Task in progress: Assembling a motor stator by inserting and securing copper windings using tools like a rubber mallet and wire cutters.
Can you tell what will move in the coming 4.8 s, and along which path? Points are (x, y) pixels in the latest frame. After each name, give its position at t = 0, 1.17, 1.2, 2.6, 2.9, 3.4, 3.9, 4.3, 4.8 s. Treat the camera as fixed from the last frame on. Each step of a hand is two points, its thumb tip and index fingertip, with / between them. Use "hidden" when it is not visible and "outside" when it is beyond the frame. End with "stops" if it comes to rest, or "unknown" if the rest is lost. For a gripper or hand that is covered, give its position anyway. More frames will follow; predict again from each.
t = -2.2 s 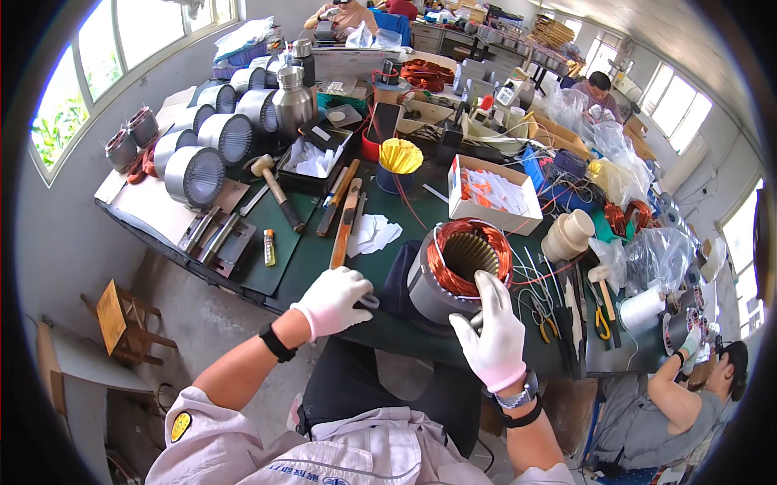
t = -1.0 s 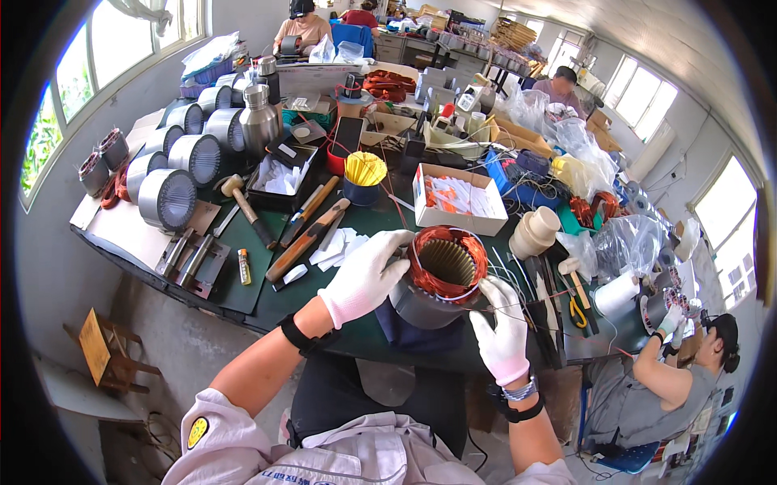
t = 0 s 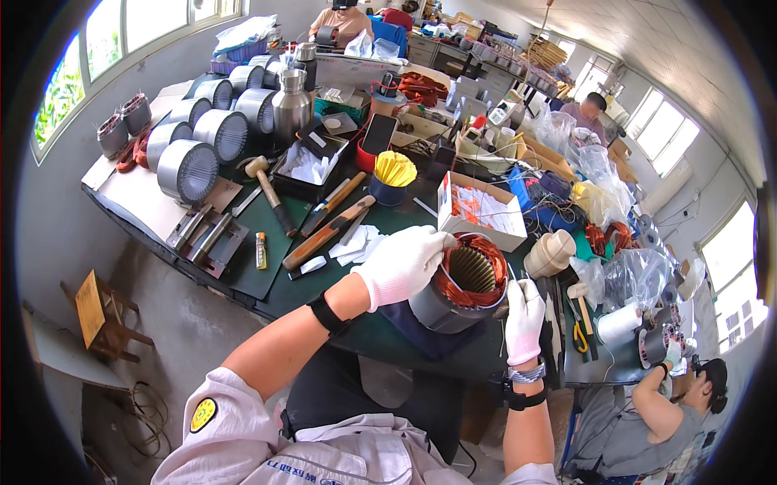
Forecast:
white insulation paper piece: hidden (363, 244) (363, 244) (423, 295) (448, 336) (448, 344) (456, 349) (447, 339) (446, 321)
left hand: (433, 254)/(450, 244) (331, 171)/(338, 168) (339, 189)/(344, 185) (402, 298)/(410, 295) (428, 333)/(439, 327) (426, 340)/(441, 337) (415, 338)/(434, 326) (425, 346)/(432, 337) (437, 315)/(428, 314)
right hand: (511, 282)/(505, 293) (607, 356)/(592, 352) (618, 359)/(607, 351) (459, 340)/(467, 316) (458, 338)/(464, 311) (466, 343)/(468, 330) (472, 351)/(472, 340) (457, 347)/(460, 337) (507, 267)/(505, 248)

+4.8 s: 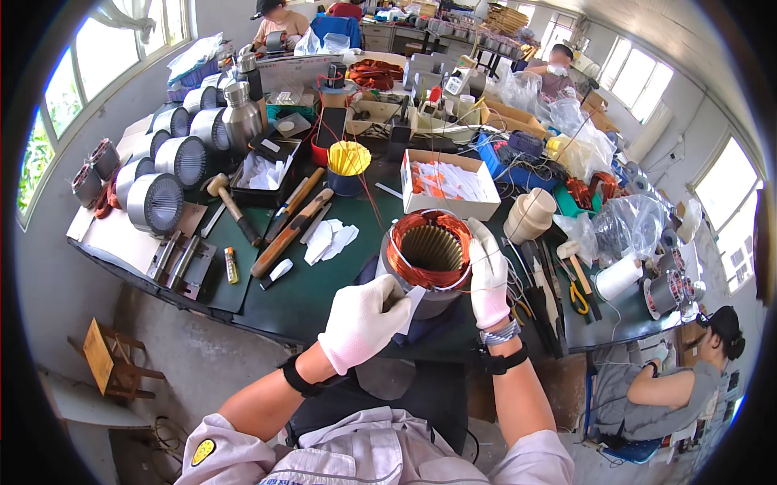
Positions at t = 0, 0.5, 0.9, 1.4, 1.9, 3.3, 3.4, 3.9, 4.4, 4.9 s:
stator with copper windings: (426, 261) (426, 264) (411, 264) (399, 264) (397, 267) (383, 263) (382, 263) (377, 264) (375, 262) (364, 261)
white insulation paper piece: (412, 306) (397, 296) (368, 277) hidden hidden hidden hidden hidden hidden hidden
left hand: (403, 301)/(394, 302) (393, 278)/(385, 283) (368, 243)/(367, 251) (369, 224)/(362, 230) (377, 214)/(370, 216) (377, 206)/(353, 230) (381, 207)/(352, 229) (376, 208)/(345, 233) (376, 206)/(347, 231) (363, 206)/(338, 238)
right hand: (476, 238)/(472, 217) (476, 255)/(483, 231) (454, 196)/(431, 198) (416, 223)/(408, 211) (418, 225)/(413, 215) (421, 220)/(416, 218) (423, 218)/(417, 217) (421, 218)/(414, 220) (413, 218)/(411, 217) (425, 220)/(418, 227)

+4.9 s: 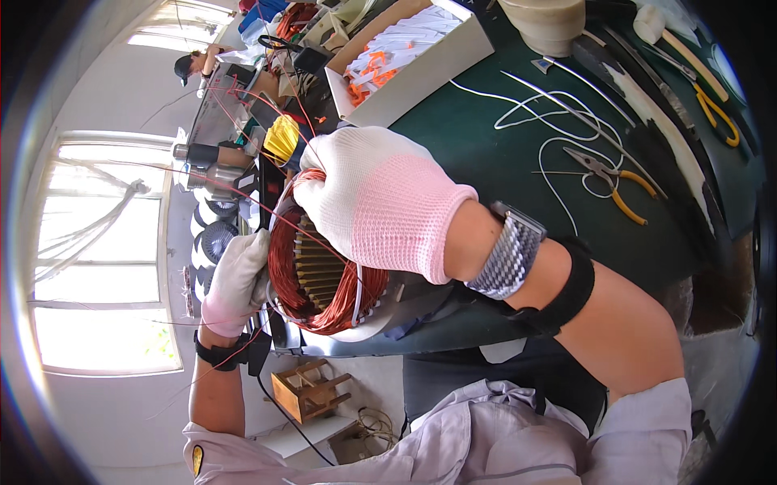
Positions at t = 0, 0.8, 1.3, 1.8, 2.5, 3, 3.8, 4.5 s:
stator with copper windings: (336, 257) (383, 224) (402, 218) (403, 218) (323, 268) (323, 268) (384, 221) (317, 271)
white insulation paper piece: hidden hidden hidden (338, 231) (333, 323) (377, 350) (345, 311) (327, 315)
left hand: (260, 227)/(277, 269) (283, 221)/(311, 258) (293, 271)/(304, 266) (329, 240)/(331, 242) (310, 328)/(325, 314) (370, 384)/(334, 365) (340, 319)/(339, 317) (310, 308)/(325, 306)
right hand: (313, 185)/(333, 189) (336, 176)/(331, 163) (380, 164)/(359, 133) (387, 163)/(374, 125) (407, 359)/(379, 324) (392, 352)/(385, 313) (441, 172)/(425, 126) outside

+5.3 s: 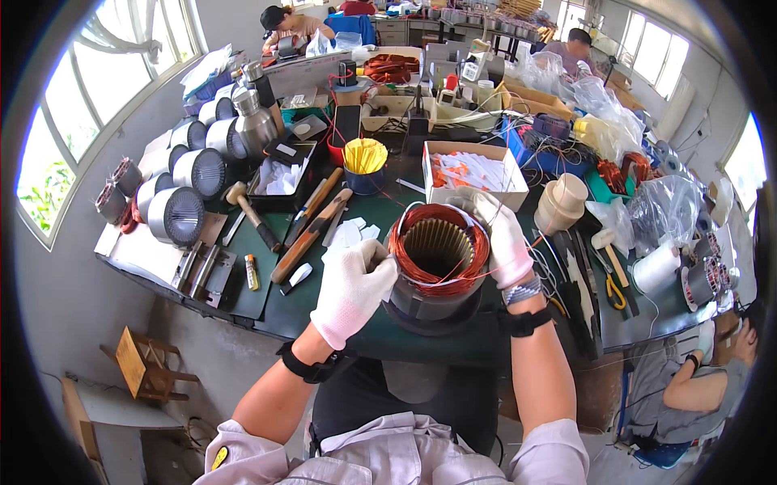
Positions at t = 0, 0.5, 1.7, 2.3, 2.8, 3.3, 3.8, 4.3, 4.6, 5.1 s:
stator with copper windings: (437, 261) (437, 262) (427, 262) (418, 258) (411, 255) (405, 254) (403, 255) stops
left hand: (389, 262)/(385, 270) (389, 262)/(386, 267) (386, 217)/(382, 225) (390, 208)/(379, 211) (398, 203)/(369, 221) (383, 207)/(365, 230) (384, 197)/(365, 221) (368, 206)/(362, 224) (367, 210)/(365, 221) (366, 213)/(361, 220)
right hand: (480, 200)/(461, 193) (475, 198)/(460, 195) (433, 211)/(433, 209) (437, 216)/(443, 212) (440, 210)/(445, 219) stops

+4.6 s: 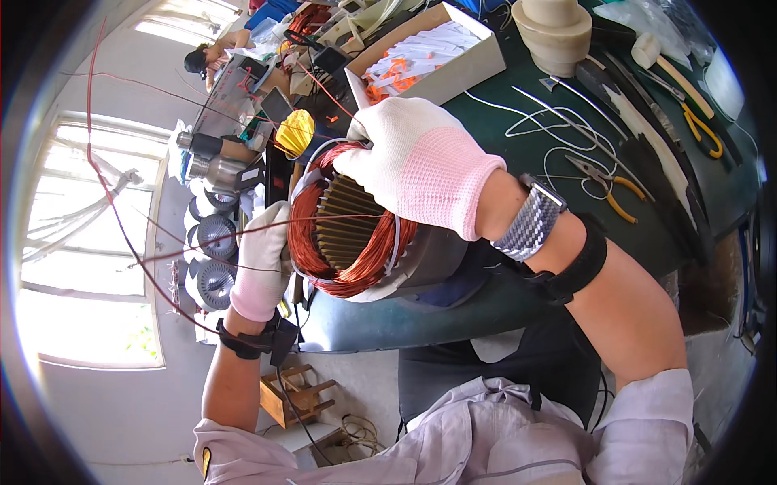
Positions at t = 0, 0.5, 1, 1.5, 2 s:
left hand: (291, 207)/(303, 215) (290, 213)/(301, 215) (289, 222)/(299, 233) (287, 195)/(290, 228) (284, 188)/(289, 219)

